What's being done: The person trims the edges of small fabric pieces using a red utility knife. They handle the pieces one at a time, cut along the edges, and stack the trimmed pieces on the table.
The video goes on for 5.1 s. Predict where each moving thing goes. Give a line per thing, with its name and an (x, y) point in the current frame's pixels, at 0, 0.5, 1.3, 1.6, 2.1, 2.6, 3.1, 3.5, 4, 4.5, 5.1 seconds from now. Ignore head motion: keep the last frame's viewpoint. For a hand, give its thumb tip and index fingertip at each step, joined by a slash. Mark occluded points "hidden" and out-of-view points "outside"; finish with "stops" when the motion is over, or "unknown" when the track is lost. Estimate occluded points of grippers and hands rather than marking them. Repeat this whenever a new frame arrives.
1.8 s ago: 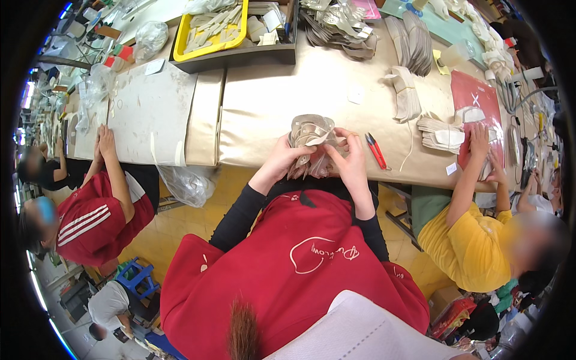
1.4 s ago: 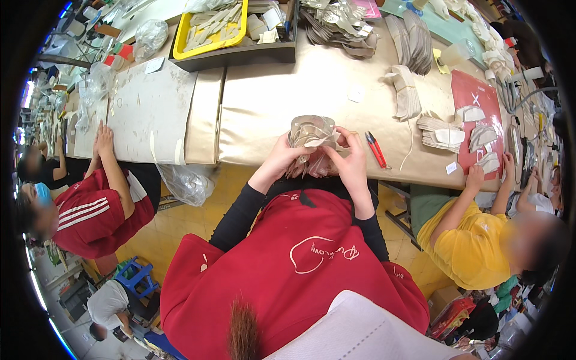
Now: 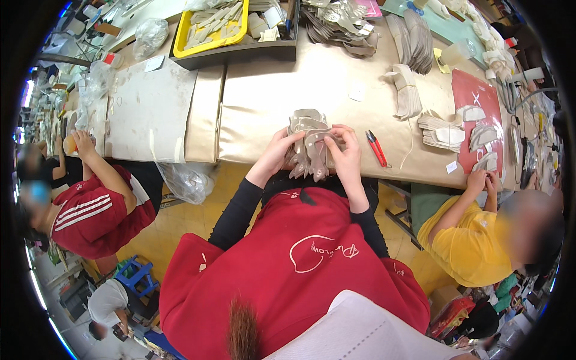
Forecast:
stack of beige fabric pieces: (309, 143) (310, 144) (308, 142) (310, 142) (320, 139) (332, 139) (333, 143) (329, 142) (329, 145) (328, 137) (331, 147)
left hand: (302, 131)/(307, 127) (299, 128)/(307, 125) (298, 125)/(301, 116) (307, 131)/(312, 121) (326, 146)/(320, 121) (317, 144)/(323, 121) (322, 140)/(327, 124) (324, 140)/(322, 131) (321, 143)/(325, 125) (312, 136)/(309, 110) (315, 148)/(302, 97)
right hand: (326, 138)/(331, 130) (320, 150)/(329, 135) (327, 151)/(328, 141) (326, 149)/(329, 132) (327, 149)/(340, 118) (337, 145)/(349, 115) (333, 147)/(344, 116) (332, 147)/(336, 130) (336, 150)/(338, 133) (348, 147)/(350, 133) (345, 154)/(346, 145)

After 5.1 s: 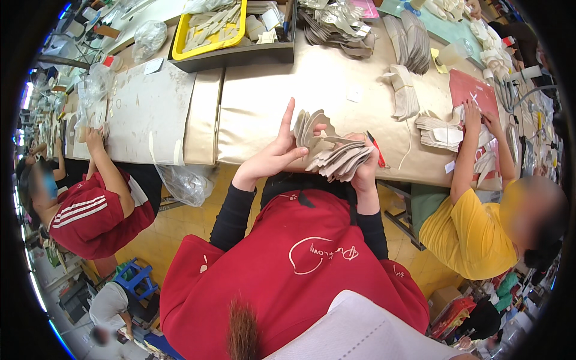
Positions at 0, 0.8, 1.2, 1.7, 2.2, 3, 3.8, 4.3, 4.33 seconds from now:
stack of beige fabric pieces: (329, 148) (328, 146) (318, 142) (317, 147) (314, 147) (319, 145) stops
left hand: (313, 149)/(300, 99) (320, 152)/(321, 114) (313, 135)/(314, 110) (306, 135)/(314, 118) (313, 139)/(313, 112) (312, 166)/(310, 109) (313, 139)/(318, 111) (296, 127)/(296, 102) (298, 130)/(298, 103)
right hand: (344, 155)/(345, 146) (335, 143)/(334, 129) (323, 140)/(328, 120) (322, 142)/(325, 122) (320, 145)/(321, 123) (334, 150)/(339, 136) (337, 150)/(338, 139) (353, 160)/(355, 149) (351, 161)/(353, 150)

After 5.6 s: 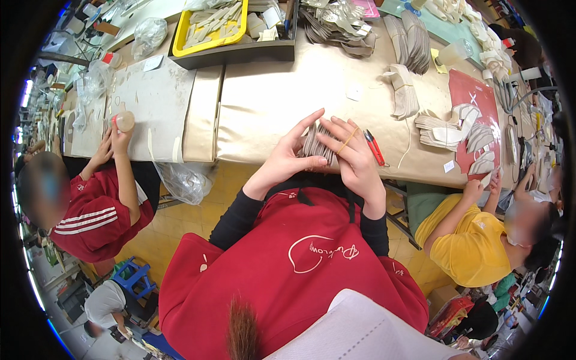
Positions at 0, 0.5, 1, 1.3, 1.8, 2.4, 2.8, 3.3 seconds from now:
stack of beige fabric pieces: (319, 144) (324, 149) (318, 141) (323, 136) (324, 148) (330, 152) (335, 152) (348, 150)
left hand: (326, 163)/(319, 111) (324, 174)/(313, 107) (319, 171)/(299, 103) (327, 167)/(310, 98) (327, 157)/(312, 96) (327, 166)/(310, 99) (339, 160)/(316, 95) (343, 146)/(330, 90)
right hand: (336, 155)/(317, 133) (312, 175)/(314, 139) (309, 163)/(305, 145) (310, 153)/(308, 137) (318, 153)/(314, 131) (324, 154)/(323, 132) (326, 156)/(326, 138) (375, 157)/(352, 113)

